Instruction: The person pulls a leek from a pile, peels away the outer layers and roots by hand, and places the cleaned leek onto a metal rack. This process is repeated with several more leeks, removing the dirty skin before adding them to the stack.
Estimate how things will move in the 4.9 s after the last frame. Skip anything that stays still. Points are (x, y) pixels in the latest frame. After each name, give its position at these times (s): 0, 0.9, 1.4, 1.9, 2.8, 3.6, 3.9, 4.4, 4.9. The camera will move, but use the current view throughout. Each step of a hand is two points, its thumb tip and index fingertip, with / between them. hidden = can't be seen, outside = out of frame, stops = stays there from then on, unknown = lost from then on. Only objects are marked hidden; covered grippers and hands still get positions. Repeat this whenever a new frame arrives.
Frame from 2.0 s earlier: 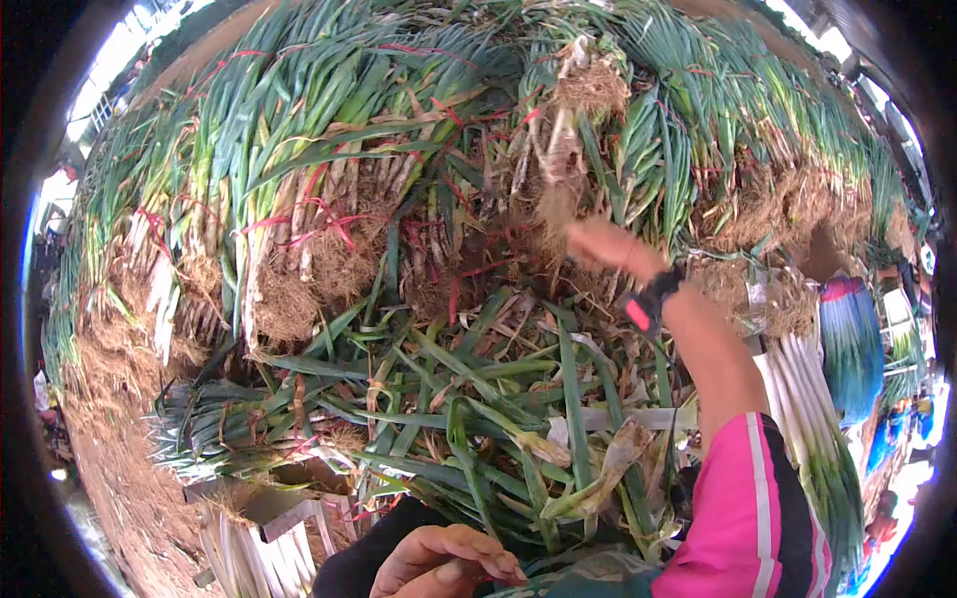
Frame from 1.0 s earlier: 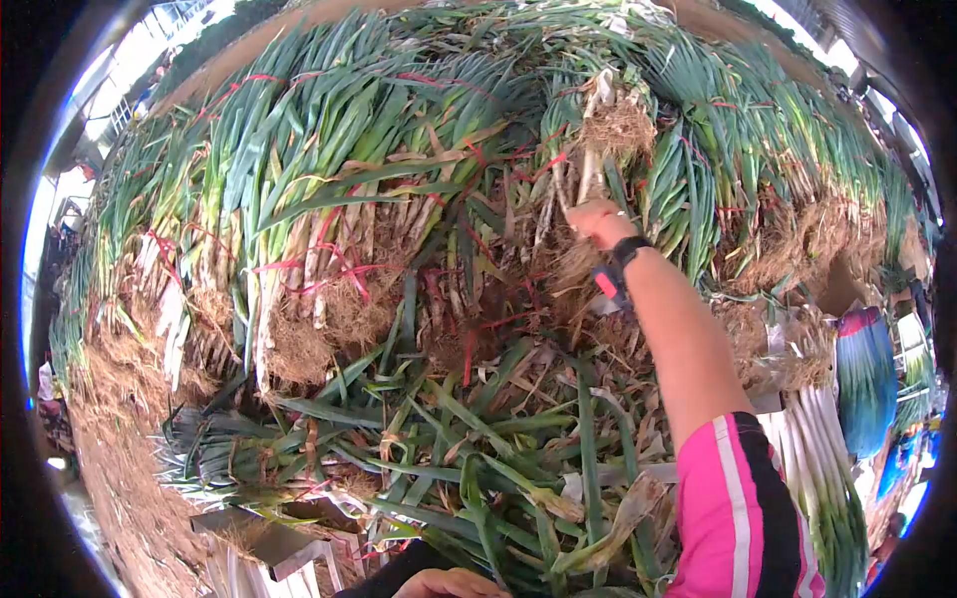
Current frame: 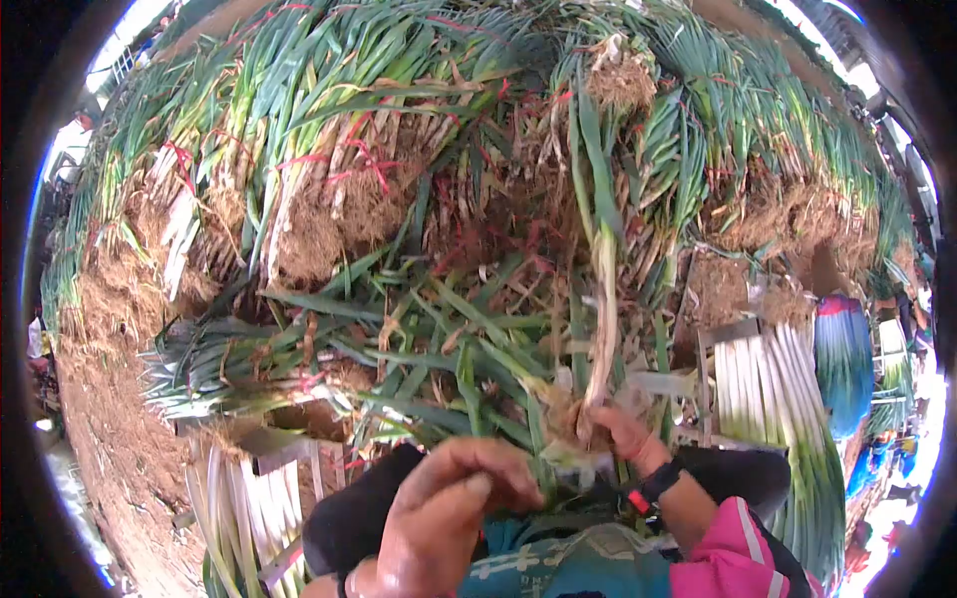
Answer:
thick leek: (604, 262) outside outside outside (776, 532) outside (515, 530) outside outside
peeled outer leek leaves: hidden hidden (571, 492) (630, 526) (559, 475) (635, 523) hidden hidden hidden
left hand: (484, 487)/(508, 472) (595, 421)/(615, 415) (599, 516)/(609, 505) (510, 453)/(528, 447) (541, 482)/(546, 476) (490, 368)/(518, 396) (443, 324)/(472, 348) (399, 309)/(431, 326) (391, 302)/(421, 329)
right hand: (590, 398)/(576, 401) (711, 580)/(682, 567) (712, 494)/(702, 506) (707, 537)/(682, 521) (711, 541)/(693, 521) (604, 575)/(613, 546) (602, 554)/(588, 502) (551, 568)/(549, 535) outside/(601, 587)

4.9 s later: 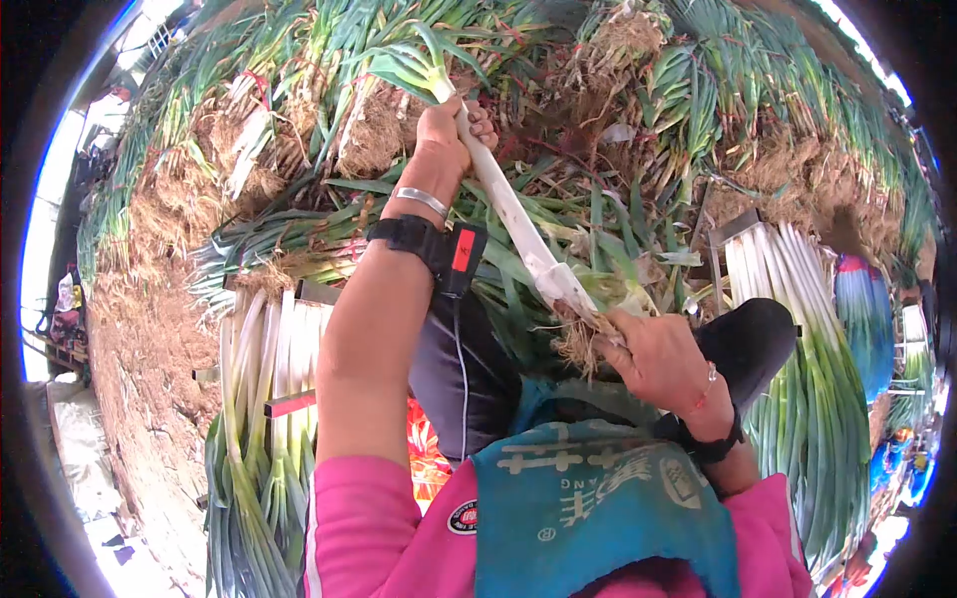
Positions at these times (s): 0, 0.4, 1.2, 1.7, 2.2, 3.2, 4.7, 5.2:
thick leek: (496, 187) (524, 193) (463, 152) (527, 108) (528, 117) (525, 144) (496, 135) (548, 115)
peeled outer leek leaves: hidden hidden (658, 306) (622, 348) stops
left hand: (454, 93)/(471, 104) (475, 89)/(487, 104) (395, 82)/(404, 84) (463, 37)/(494, 52) (457, 36)/(489, 49) (445, 41)/(487, 54) (432, 72)/(443, 86) (538, 62)/(529, 73)
right hand: (598, 345)/(612, 328) (631, 381)/(645, 363) (702, 326)/(714, 301) (605, 224)/(595, 206) (615, 220)/(610, 210) (600, 229)/(598, 223) (762, 315)/(758, 290) (563, 159)/(570, 157)

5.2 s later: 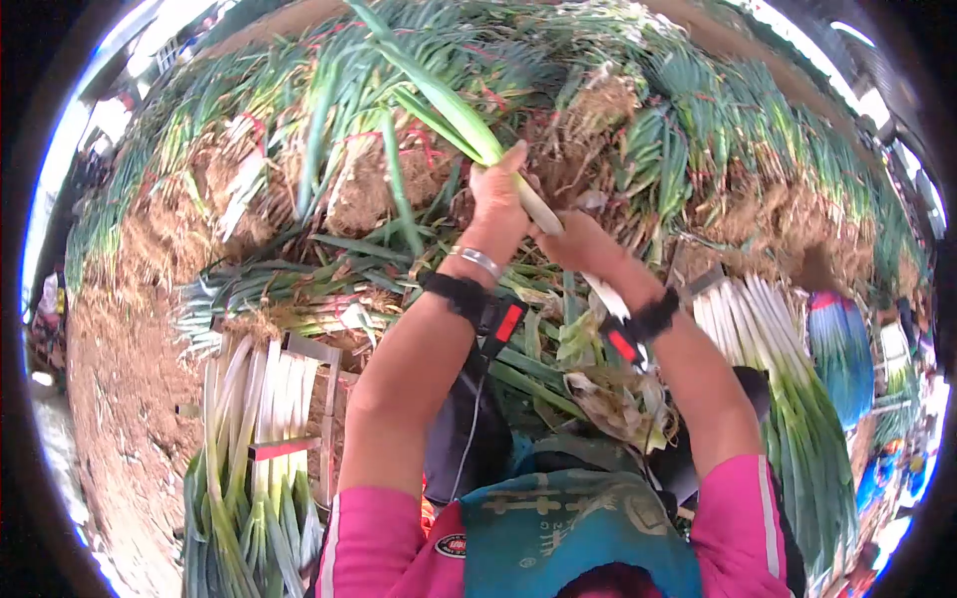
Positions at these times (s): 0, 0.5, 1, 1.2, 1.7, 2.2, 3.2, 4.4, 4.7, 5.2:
thick leek: (523, 191) (485, 185) (93, 418) (185, 476) (226, 490) (200, 454) (205, 440) (189, 442) (103, 493) (136, 562)
left hand: (517, 142)/(508, 152) (412, 137)/(409, 142) unknown
right hand: (535, 233)/(543, 230) (647, 315)/(646, 310) (652, 272)/(650, 278) (612, 285)/(605, 284) (588, 311)/(581, 311) (587, 321)/(580, 319) (575, 336)/(567, 334) (579, 328)/(572, 326) (580, 302)/(579, 295) (578, 313)/(571, 303)

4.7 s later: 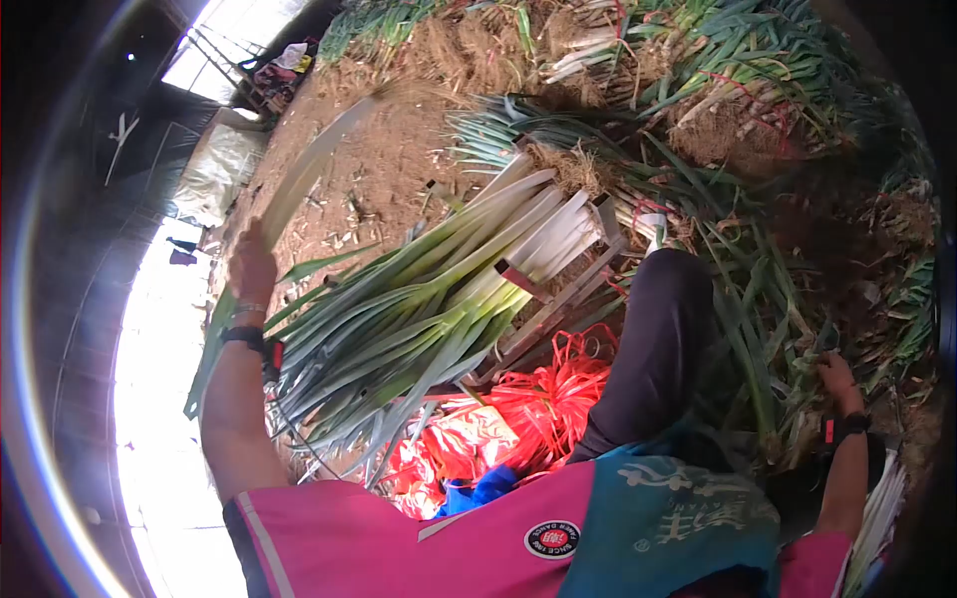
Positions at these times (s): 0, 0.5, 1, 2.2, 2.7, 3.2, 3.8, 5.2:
thick leek: (284, 202) (262, 277) (413, 212) (431, 231) (433, 225) (440, 222) (437, 221) (462, 208)
left hand: (261, 254)/(255, 217) (251, 325)/(240, 296) (403, 229)/(406, 203) (420, 244)/(410, 242) (420, 244)/(414, 232) (433, 234)/(427, 222) (435, 236)/(425, 219) (329, 285)/(328, 287)
right hand: (823, 367)/(824, 360) (815, 374)/(815, 361) (817, 399)/(818, 391) (805, 400)/(805, 392) stops

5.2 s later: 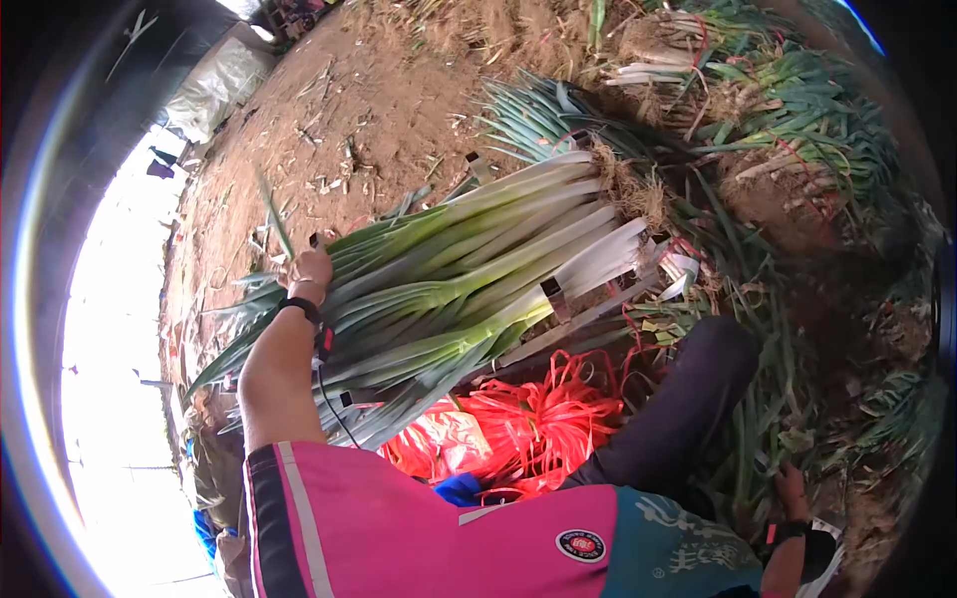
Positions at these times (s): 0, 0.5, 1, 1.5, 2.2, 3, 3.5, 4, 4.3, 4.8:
slender leek: hidden hidden hidden hidden hidden (893, 336) (896, 342) (858, 391) (882, 404) (836, 438)
pair of thin unpeeled leeks: hidden hidden hidden hidden hidden (888, 327) (890, 330) (861, 370) (863, 383) (863, 383)
peeled outer leek leaves: (770, 471) (768, 463) (759, 436) (758, 467) stops
left hand: (318, 249)/(315, 249) (330, 248)/(334, 245) (753, 204)/(752, 148) (892, 378)/(894, 369) (903, 334)/(903, 331) (902, 316)/(904, 314) (901, 310)/(902, 309) (898, 336)/(899, 337) (879, 377)/(875, 375) (841, 402)/(849, 428)
right hand: (778, 473)/(779, 467) (779, 478)/(781, 476) (738, 447)/(753, 431) (827, 428)/(821, 423) (879, 356)/(880, 361) (877, 337)/(887, 340) (876, 355)/(878, 360) (825, 416)/(825, 429) (849, 447)/(845, 447) (775, 538)/(783, 529)

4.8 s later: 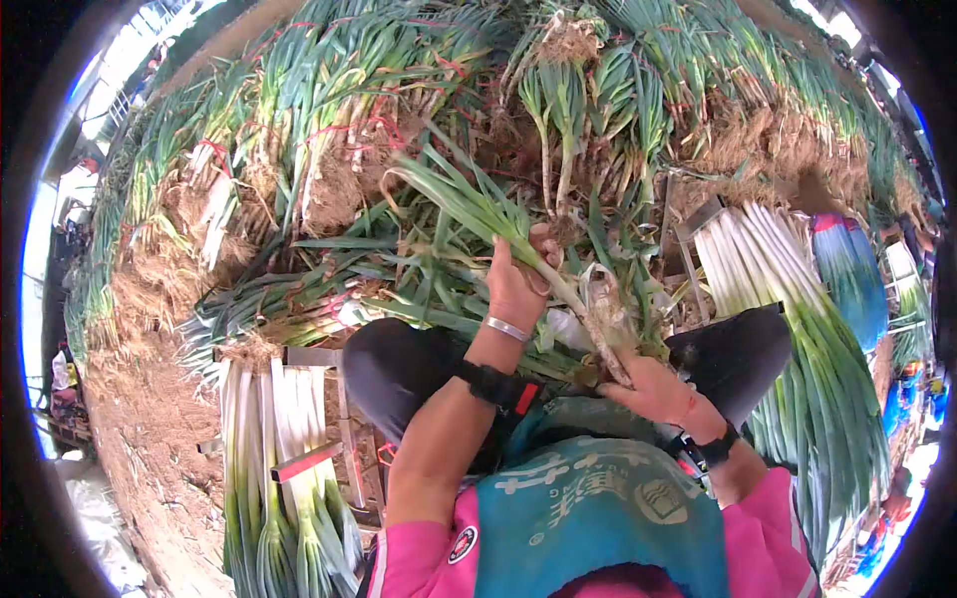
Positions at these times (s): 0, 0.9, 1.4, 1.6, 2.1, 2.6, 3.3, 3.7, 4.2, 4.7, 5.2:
slender leek: (531, 257) (612, 173) (507, 199) (484, 194) (467, 205) (418, 200) (458, 187) (425, 205) (475, 195) (477, 192) (479, 185)
left hand: (497, 232)/(537, 226) (535, 282)/(529, 244) (482, 121)/(505, 119) (458, 119)/(485, 118) (447, 133)/(463, 131) (388, 149)/(401, 151) (425, 121)/(440, 135) (379, 146)/(390, 155) (443, 120)/(455, 135) (432, 105)/(461, 122) (423, 93)/(459, 116)
right hand: (606, 383)/(612, 359) (639, 264)/(625, 273) (524, 221)/(523, 197) (489, 203)/(487, 173) (466, 204)/(459, 186) (572, 284)/(550, 281) (489, 230)/(498, 212) (720, 219)/(702, 226) (494, 227)/(502, 223) (500, 213)/(493, 218) (517, 210)/(500, 226)

